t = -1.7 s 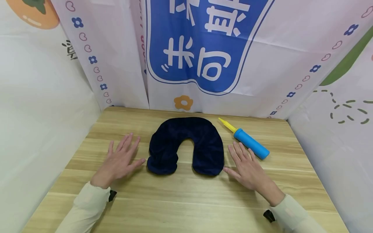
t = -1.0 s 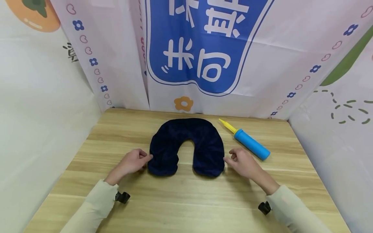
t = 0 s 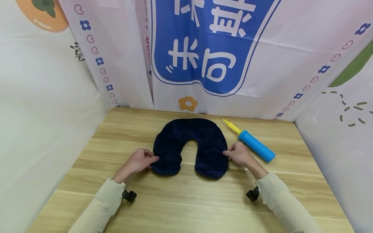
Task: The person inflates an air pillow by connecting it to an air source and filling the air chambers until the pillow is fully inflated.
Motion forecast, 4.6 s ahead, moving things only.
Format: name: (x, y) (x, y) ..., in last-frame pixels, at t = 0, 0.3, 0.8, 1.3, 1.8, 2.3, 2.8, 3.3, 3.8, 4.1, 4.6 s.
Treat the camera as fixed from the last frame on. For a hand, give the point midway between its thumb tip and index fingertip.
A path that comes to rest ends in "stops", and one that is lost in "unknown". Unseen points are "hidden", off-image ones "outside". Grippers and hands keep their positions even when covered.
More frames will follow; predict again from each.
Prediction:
navy U-shaped inflatable neck pillow: (191, 130) (192, 131) (195, 133) (199, 134) (209, 139) (211, 145) (215, 152) (212, 162) (210, 164) (207, 169) (204, 169)
left hand: (152, 159) (149, 152) (147, 158) (147, 151) (152, 139) (165, 176) (164, 167) (154, 168) (151, 163) (149, 150) (146, 166)
right hand: (221, 155) (220, 163) (221, 155) (222, 160) (222, 174) (223, 151) (224, 161) (222, 160) (219, 150) (221, 164) (220, 155)

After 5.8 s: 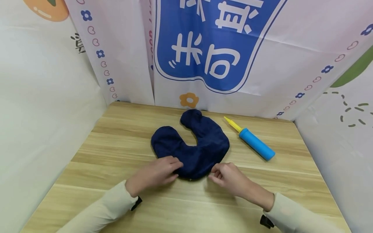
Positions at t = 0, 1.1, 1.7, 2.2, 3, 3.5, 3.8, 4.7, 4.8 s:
left hand: (175, 170) (184, 166) (186, 167) (186, 165) (186, 163) (187, 165) (187, 165) (181, 161) (182, 163)
right hand: (205, 175) (187, 176) (187, 170) (188, 170) (191, 168) (194, 171) (195, 172) (201, 170) (201, 170)

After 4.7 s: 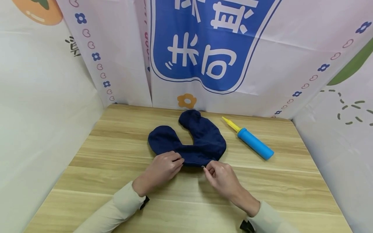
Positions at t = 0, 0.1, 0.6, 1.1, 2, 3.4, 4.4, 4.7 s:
navy U-shaped inflatable neck pillow: (197, 153) (197, 154) (197, 155) (192, 155) (186, 158) (182, 158) (184, 163) (184, 163)
left hand: (179, 163) (180, 165) (190, 167) (181, 167) (191, 166) (189, 173) (174, 172) (170, 168)
right hand: (200, 171) (199, 171) (199, 173) (207, 167) (205, 171) (217, 158) (202, 166) (204, 163)

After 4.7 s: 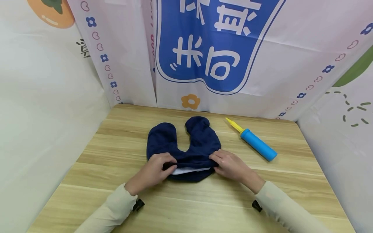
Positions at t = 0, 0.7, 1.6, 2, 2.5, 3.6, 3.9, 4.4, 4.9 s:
navy U-shaped inflatable neck pillow: (186, 162) (186, 162) (185, 162) (185, 162) (185, 162) (186, 163) (185, 162) (185, 157) (184, 151)
left hand: (173, 166) (169, 158) (175, 159) (192, 165) (191, 167) (190, 168) (189, 162) (189, 152) (187, 146)
right hand: (206, 162) (207, 152) (204, 150) (207, 151) (236, 145) (251, 143) (250, 143) (252, 140) (252, 141)

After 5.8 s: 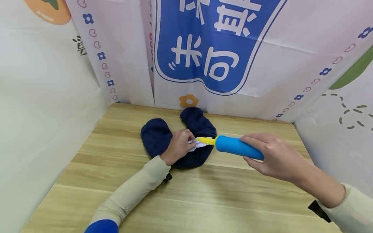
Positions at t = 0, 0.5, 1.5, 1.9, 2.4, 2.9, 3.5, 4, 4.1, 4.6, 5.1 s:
navy U-shaped inflatable neck pillow: (182, 148) (182, 149) (182, 150) (181, 150) (180, 150) (178, 151) (176, 151) (176, 150) (176, 149) (172, 146) (172, 145)
blue hand pump with yellow nozzle: (237, 146) (234, 149) (228, 159) (228, 157) (228, 159) (223, 161) (225, 159) (219, 161) (218, 160) (218, 153) (216, 156)
left hand: (190, 142) (190, 142) (188, 143) (187, 143) (186, 143) (183, 143) (180, 143) (179, 142) (179, 142) (177, 139) (187, 147)
right hand: (237, 150) (234, 152) (227, 163) (228, 162) (229, 164) (224, 167) (227, 163) (220, 164) (218, 164) (219, 157) (217, 159)

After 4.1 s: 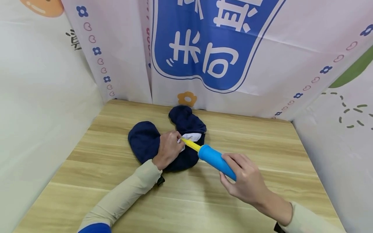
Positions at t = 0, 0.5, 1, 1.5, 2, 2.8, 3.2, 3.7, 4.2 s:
navy U-shaped inflatable neck pillow: (173, 148) (170, 145) (169, 144) (167, 141) (164, 141) (159, 138) stops
blue hand pump with yellow nozzle: (216, 160) (216, 153) (214, 155) (205, 159) (198, 162) (219, 176) (197, 163) (223, 176) (198, 162)
left hand: (176, 140) (175, 137) (184, 145) (183, 134) (180, 134) (174, 132) (174, 136) (174, 132) (175, 136)
right hand: (216, 164) (217, 156) (215, 158) (206, 164) (197, 166) (219, 182) (196, 167) (221, 179) (197, 165)

